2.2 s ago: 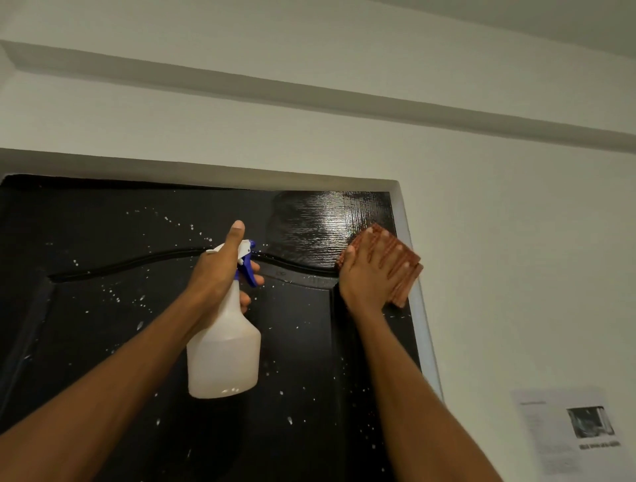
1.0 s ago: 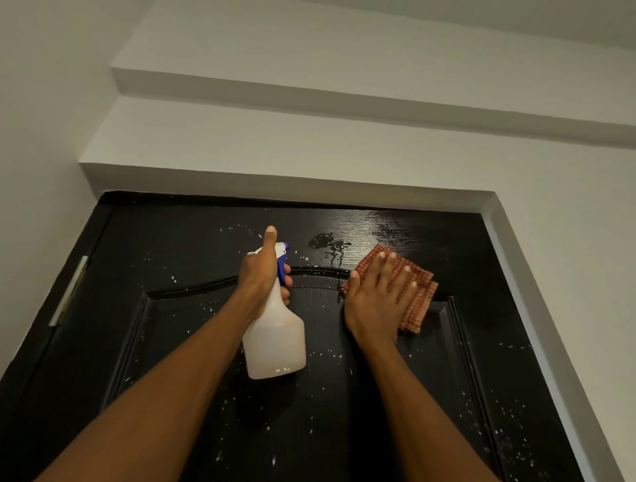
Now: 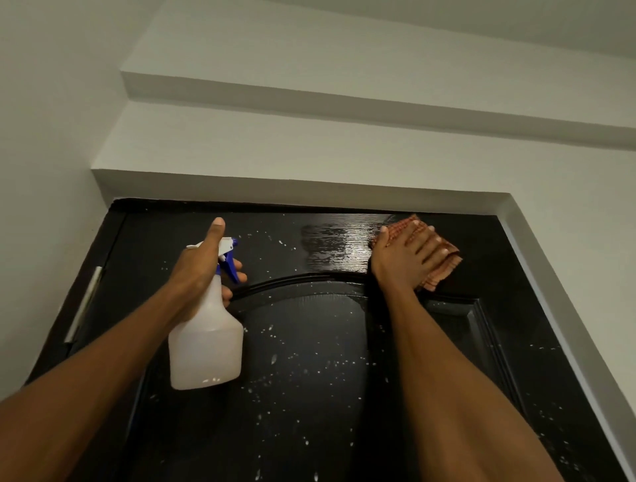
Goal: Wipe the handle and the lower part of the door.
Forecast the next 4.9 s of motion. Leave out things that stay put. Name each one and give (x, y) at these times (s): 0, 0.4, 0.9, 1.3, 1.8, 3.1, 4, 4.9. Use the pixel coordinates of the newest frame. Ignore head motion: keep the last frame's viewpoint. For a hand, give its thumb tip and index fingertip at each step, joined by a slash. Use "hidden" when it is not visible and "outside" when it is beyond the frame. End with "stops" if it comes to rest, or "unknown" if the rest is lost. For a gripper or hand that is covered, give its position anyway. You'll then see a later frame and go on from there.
white spray bottle with blue trigger: (207, 331) (182, 353) (184, 355) (190, 368) (220, 400) (92, 367) (72, 331) (32, 360)
red checkered cloth: (417, 252) (278, 242) (440, 292) (324, 278) (447, 338) (197, 263) (176, 304) (157, 228)
left hand: (220, 219)/(233, 252) (194, 239)/(208, 267) (187, 242)/(216, 284) (199, 254)/(227, 295) (237, 271)/(261, 320) (102, 243)/(126, 275) (80, 213)/(105, 259) (68, 236)/(90, 276)
right hand: (384, 230)/(418, 226) (244, 258)/(250, 226) (400, 263)/(434, 259) (300, 289)/(306, 257) (417, 313)/(443, 305) (163, 287)/(165, 251) (133, 325)/(135, 285) (115, 230)/(130, 204)

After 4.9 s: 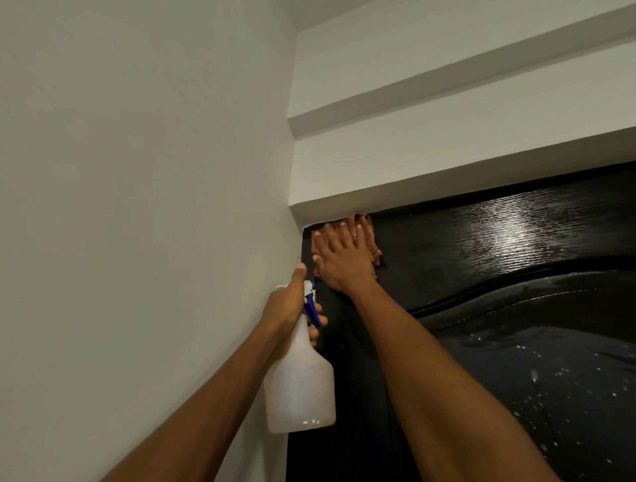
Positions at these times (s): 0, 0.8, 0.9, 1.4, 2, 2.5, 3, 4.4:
white spray bottle with blue trigger: (299, 374) (294, 477) outside outside (374, 481) (377, 470) outside outside
red checkered cloth: (346, 245) (355, 296) (359, 317) (521, 288) (567, 321) (508, 362) (468, 391) (448, 453)
left hand: (300, 265)/(315, 297) (304, 328)/(319, 365) (304, 342)/(321, 378) (337, 362)/(350, 406) (350, 327)/(378, 371) (358, 321)/(385, 366) (331, 366)/(358, 417) (323, 409)/(350, 455)
right hand: (316, 254)/(319, 229) (327, 310)/(329, 276) (326, 338)/(325, 301) (468, 290)/(478, 256) (511, 326)/(522, 286) (458, 376)/(468, 326) (422, 411)/(438, 356) (408, 480)/(405, 419)

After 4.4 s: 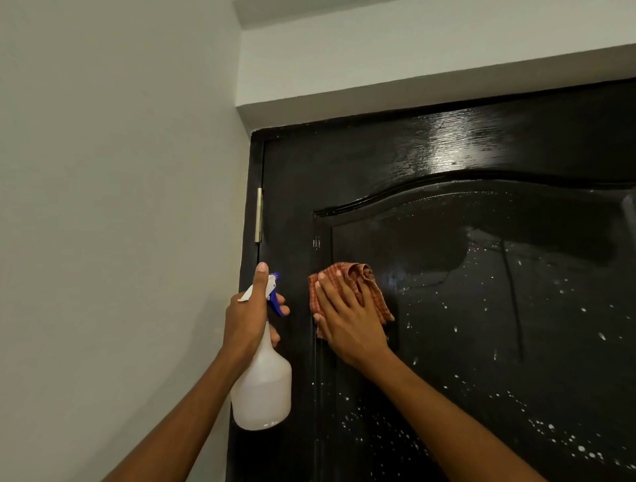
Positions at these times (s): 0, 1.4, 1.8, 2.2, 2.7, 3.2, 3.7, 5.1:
white spray bottle with blue trigger: (262, 371) (287, 326) (347, 315) (364, 310) (380, 302) (391, 304) (471, 315) (631, 310)
red checkered cloth: (349, 298) (345, 235) (477, 204) (476, 206) (487, 204) (436, 210) (627, 222) outside
left hand: (261, 266)/(281, 297) (293, 219)/(308, 253) (350, 214)/(366, 254) (368, 204)/(385, 243) (382, 198)/(399, 239) (394, 196)/(415, 238) (477, 204)/(492, 245) outside
right hand: (320, 314)/(324, 281) (322, 248)/(322, 220) (434, 213)/(446, 184) (431, 210)/(452, 182) (462, 200)/(457, 181) (411, 220)/(405, 200) (589, 222)/(588, 194) outside

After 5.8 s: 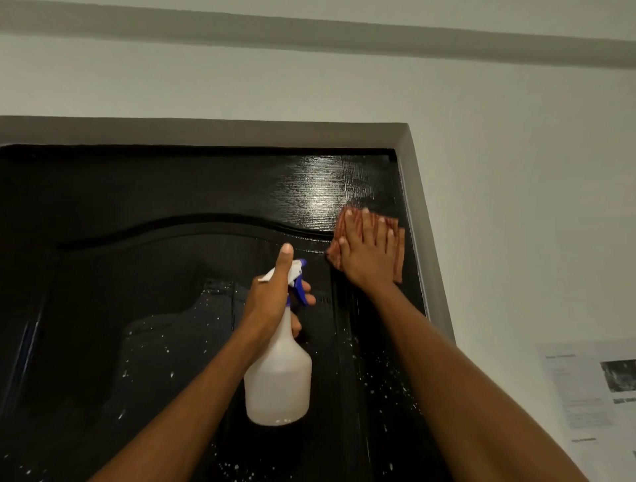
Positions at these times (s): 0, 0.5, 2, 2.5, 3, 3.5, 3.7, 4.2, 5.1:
white spray bottle with blue trigger: (279, 362) (296, 407) (231, 460) (179, 458) outside outside outside outside outside
red checkered cloth: (368, 244) (383, 354) (343, 311) (308, 402) (284, 371) (160, 353) (248, 312) (299, 389) (119, 447)
left hand: (288, 247)/(306, 284) (299, 289)/(317, 321) (232, 324)/(256, 368) (194, 322)/(215, 370) (114, 335)/(140, 376) (30, 352)/(70, 394) (60, 345)/(99, 391) (106, 354)/(140, 398) outside
right hand: (344, 239)/(354, 212) (355, 354)/(375, 319) (313, 321)/(331, 285) (270, 426)/(281, 376) (246, 369)/(272, 330) (126, 383)/(120, 342) (212, 325)/(224, 286) (262, 374)/(302, 349) outside/(76, 440)

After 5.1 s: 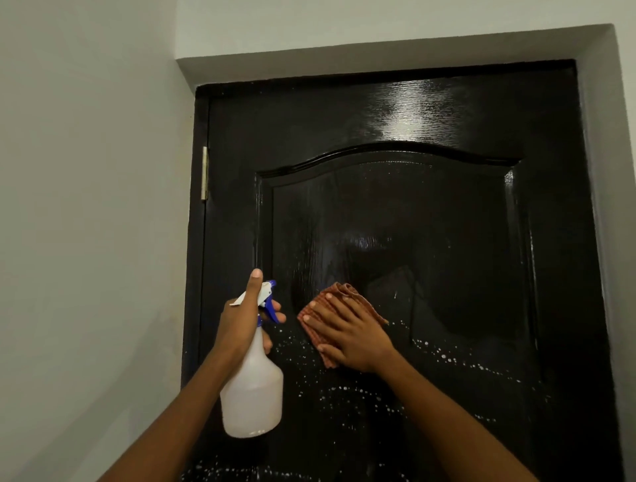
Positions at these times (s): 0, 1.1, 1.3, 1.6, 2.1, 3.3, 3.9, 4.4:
white spray bottle with blue trigger: (252, 377) (335, 413) (347, 417) (329, 435) (354, 449) (503, 435) (517, 401) (510, 356)
red checkered cloth: (340, 321) (440, 336) (517, 340) (459, 354) (432, 389) (561, 407) (574, 398) (555, 356)
left hand: (257, 274)/(277, 309) (336, 312)/(352, 346) (346, 317)/(362, 351) (325, 331)/(341, 363) (354, 342)/(370, 375) (491, 331)/(505, 367) (508, 298)/(520, 336) (499, 261)/(510, 297)
right hand: (321, 347)/(310, 314) (420, 350)/(421, 313) (481, 342)/(504, 313) (430, 339)/(460, 324) (422, 414)/(409, 376) (532, 410)/(540, 375) (541, 392)/(566, 366) (523, 357)/(538, 327)

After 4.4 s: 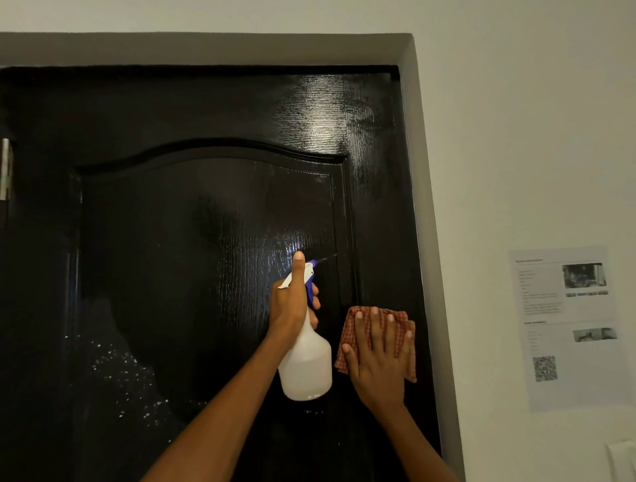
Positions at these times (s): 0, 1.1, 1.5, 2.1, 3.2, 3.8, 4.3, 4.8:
white spray bottle with blue trigger: (305, 349) (275, 339) (286, 354) outside outside outside outside outside
red checkered cloth: (377, 343) (360, 234) (360, 214) (383, 459) (395, 481) outside (378, 364) outside
left hand: (298, 254)/(316, 290) (265, 245)/(292, 277) (280, 265)/(304, 297) (296, 374)/(318, 407) (283, 397)/(309, 432) (301, 433)/(327, 475) (276, 422)/(303, 455) (230, 458)/outside
right hand: (349, 347)/(366, 316) (332, 229)/(350, 201) (336, 220)/(351, 193) (358, 462)/(367, 425) (373, 442)/(414, 442) outside (343, 359)/(369, 337) outside

